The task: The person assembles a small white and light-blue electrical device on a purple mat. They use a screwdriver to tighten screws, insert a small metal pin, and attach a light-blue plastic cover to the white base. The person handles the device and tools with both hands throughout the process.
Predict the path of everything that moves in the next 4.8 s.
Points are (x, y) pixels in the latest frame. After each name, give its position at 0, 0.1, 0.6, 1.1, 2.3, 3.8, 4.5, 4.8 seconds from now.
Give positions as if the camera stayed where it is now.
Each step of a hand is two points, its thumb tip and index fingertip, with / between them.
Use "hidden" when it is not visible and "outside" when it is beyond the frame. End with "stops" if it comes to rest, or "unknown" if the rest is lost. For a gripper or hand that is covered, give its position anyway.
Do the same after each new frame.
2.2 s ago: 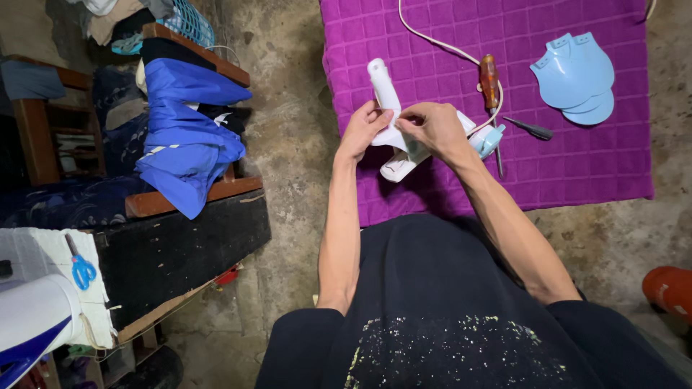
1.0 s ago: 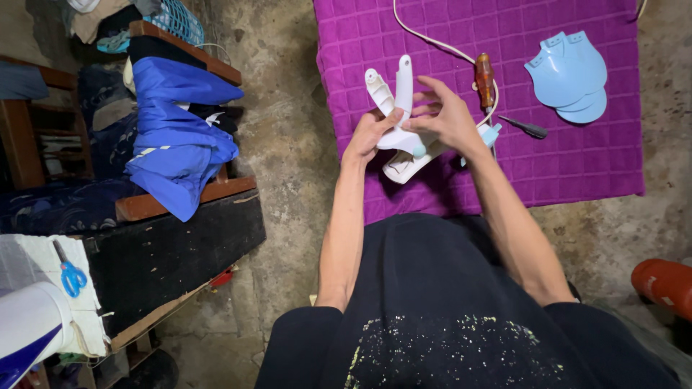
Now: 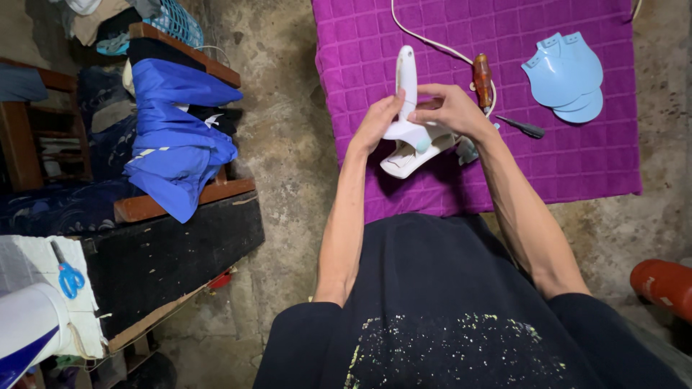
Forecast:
white plastic fan clip base: (413, 147) (416, 145) (413, 151) (397, 152) (384, 159) (391, 132) (389, 127) (388, 125)
white two-piece plastic fan neck: (407, 80) (404, 78) (407, 84) (412, 90) (398, 104) (391, 95) stops
left hand: (401, 93)/(412, 107) (403, 91)/(407, 98) (405, 102)/(384, 91) (384, 116)/(379, 108) (399, 121)/(384, 101) (393, 129)/(381, 120) stops
right hand: (413, 120)/(409, 93) (412, 116)/(408, 97) (410, 124)/(402, 108) (394, 123)/(400, 108) (385, 125)/(390, 120) (398, 113)/(392, 108) (400, 101)/(389, 99) (400, 117)/(394, 104)

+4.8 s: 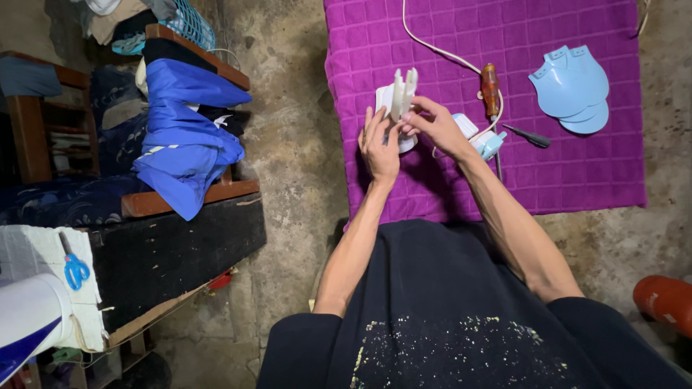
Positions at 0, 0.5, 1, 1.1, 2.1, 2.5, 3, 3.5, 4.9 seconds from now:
white plastic fan clip base: (396, 125) (393, 119) (397, 121) (398, 121) (400, 159) (404, 164) (411, 170) (396, 163) (391, 156)
white two-piece plastic fan neck: (402, 96) (394, 102) (395, 101) (388, 98) (385, 110) (385, 112) (394, 116) (391, 118) (436, 98)
small black screwdriver: (530, 136) (530, 136) (530, 136) (530, 136) (533, 117) (457, 96) (415, 91) (407, 86) (451, 76)
left hand: (398, 126)/(392, 118) (401, 125)/(385, 116) (401, 119)/(385, 117) (395, 117)/(378, 108) (387, 135)/(391, 141) (390, 141)/(391, 147) (399, 147)/(398, 149) (387, 152)/(385, 137) (378, 174)/(373, 149)
right hand: (409, 117)/(403, 104) (409, 116)/(399, 111) (416, 104)/(409, 94) (454, 88)/(449, 81) (534, 116)/(539, 115) (435, 109)/(452, 119) (398, 103)/(403, 102) (394, 114)/(395, 105) (431, 85)/(435, 83)

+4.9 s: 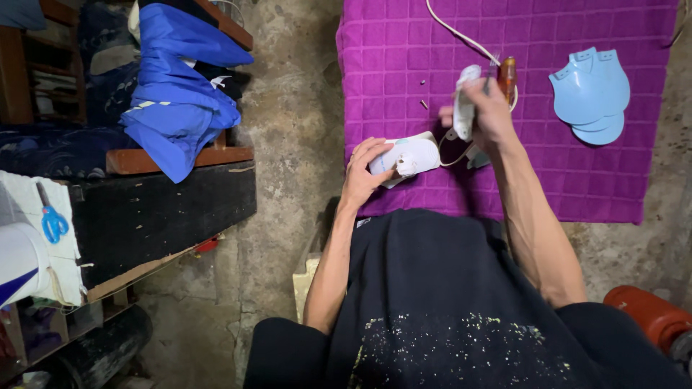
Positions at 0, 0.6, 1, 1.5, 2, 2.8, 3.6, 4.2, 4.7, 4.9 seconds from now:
white two-piece plastic fan neck: (466, 103) hidden hidden hidden hidden hidden hidden hidden (415, 129) (417, 131)
small black screwdriver: (488, 82) (410, 124) (401, 124) (390, 128) (398, 126) (427, 112) (400, 114) (414, 122) (451, 109) (450, 109)
left hand: (391, 174)/(390, 147) (397, 169)/(395, 149) (396, 168)/(394, 148) (403, 169)/(394, 153) (399, 170)/(393, 146) (403, 171)/(389, 139) (398, 168)/(392, 149) (400, 166)/(394, 150) (402, 149)/(399, 130) (399, 149)/(401, 130)
right hand: (463, 88)/(467, 85) (408, 154)/(429, 139) (402, 151)/(423, 138) (403, 148)/(418, 139) (406, 151)/(421, 132) (424, 140)/(446, 128) (392, 123)/(431, 133) (409, 147)/(431, 139) (424, 135)/(453, 123) (420, 143)/(440, 122)

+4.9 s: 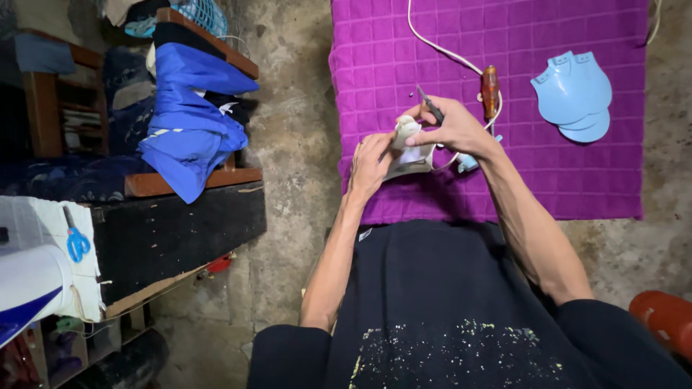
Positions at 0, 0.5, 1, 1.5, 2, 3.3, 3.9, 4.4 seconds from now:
white two-piece plastic fan neck: (405, 133) (411, 148) (425, 148) (418, 147) (416, 153) (421, 139) (413, 142) (407, 142)
small black screwdriver: (431, 107) (425, 125) (438, 121) (432, 126) (425, 139) (446, 113) (434, 111) (426, 107)
left hand: (392, 153)/(393, 135) (393, 160)/(396, 142) (409, 163)/(403, 139) stops
right hand: (409, 143)/(426, 123) (410, 164)/(427, 139) (426, 164)/(428, 138) (424, 166)/(439, 138) (426, 176)/(428, 145) (425, 130)/(446, 126) (413, 135)/(438, 126) (411, 130)/(425, 123)

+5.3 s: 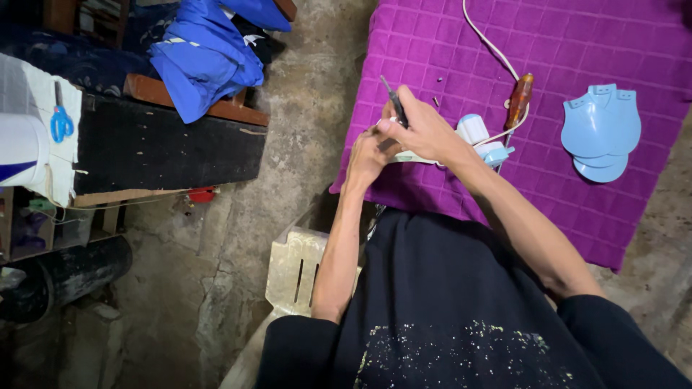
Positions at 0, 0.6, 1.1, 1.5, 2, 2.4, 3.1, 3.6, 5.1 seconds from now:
white plastic fan clip base: (408, 153) (414, 124) (410, 124) (407, 125) (424, 139) (410, 134) (417, 154) (422, 147) (431, 153)
white two-piece plastic fan neck: (422, 123) (430, 122) (447, 119) (446, 118) (420, 111) (422, 122) (419, 93) (423, 89) (433, 100)
small black screwdriver: (396, 104) (463, 122) (490, 100) (486, 92) (458, 72) (457, 120) (445, 136) (442, 132) (429, 112)
left hand: (405, 145)/(398, 128) (417, 141)/(414, 118) (433, 145)/(417, 136) (434, 143)/(411, 130) (418, 135)/(406, 126) (415, 140)/(405, 126) (412, 127)/(413, 124) (421, 114)/(420, 120) (423, 129)/(425, 125)
right hand: (382, 123)/(398, 111) (423, 142)/(444, 111) (455, 118)/(478, 109) (457, 115)/(473, 102) (454, 95)/(439, 90) (433, 125)/(439, 99) (443, 149)/(447, 131) (442, 140)/(447, 129) (431, 114)/(441, 111)

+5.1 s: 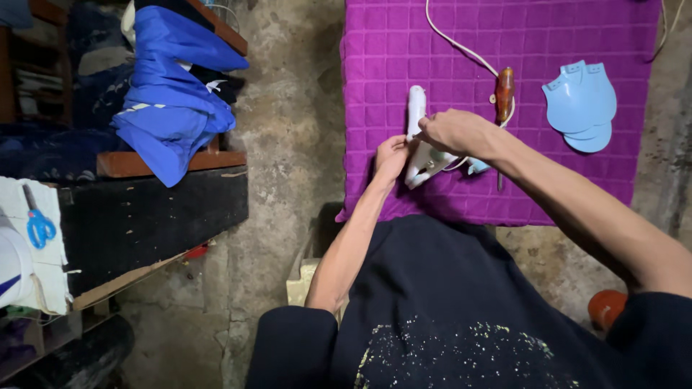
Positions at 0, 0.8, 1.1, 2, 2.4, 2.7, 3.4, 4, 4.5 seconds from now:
white plastic fan clip base: (426, 162) (421, 162) (421, 153) (420, 166) (423, 168) (424, 165) (429, 163) (433, 157) (439, 154)
white two-piece plastic fan neck: (416, 111) (415, 110) (420, 93) (437, 118) (439, 118) (429, 113) (425, 112) (421, 105) (429, 105)
small black screwdriver: (423, 132) (422, 132) (427, 126) (430, 159) (433, 163) (434, 158) (434, 159) hidden hidden
left hand: (414, 141)/(413, 136) (409, 140)/(409, 137) (414, 134)/(407, 124) (408, 144)/(410, 136) (436, 145)/(425, 119) (438, 129)/(423, 127) (443, 117)/(414, 104) (438, 111)/(404, 94) (446, 105)/(412, 98)
right hand: (425, 135)/(433, 128) (431, 134)/(439, 134) (435, 128)/(446, 133) (435, 169)/(442, 169) (436, 172)/(444, 173) (438, 167)/(444, 165) (433, 167)/(444, 167) (434, 161)/(444, 162) (434, 169)/(440, 165)

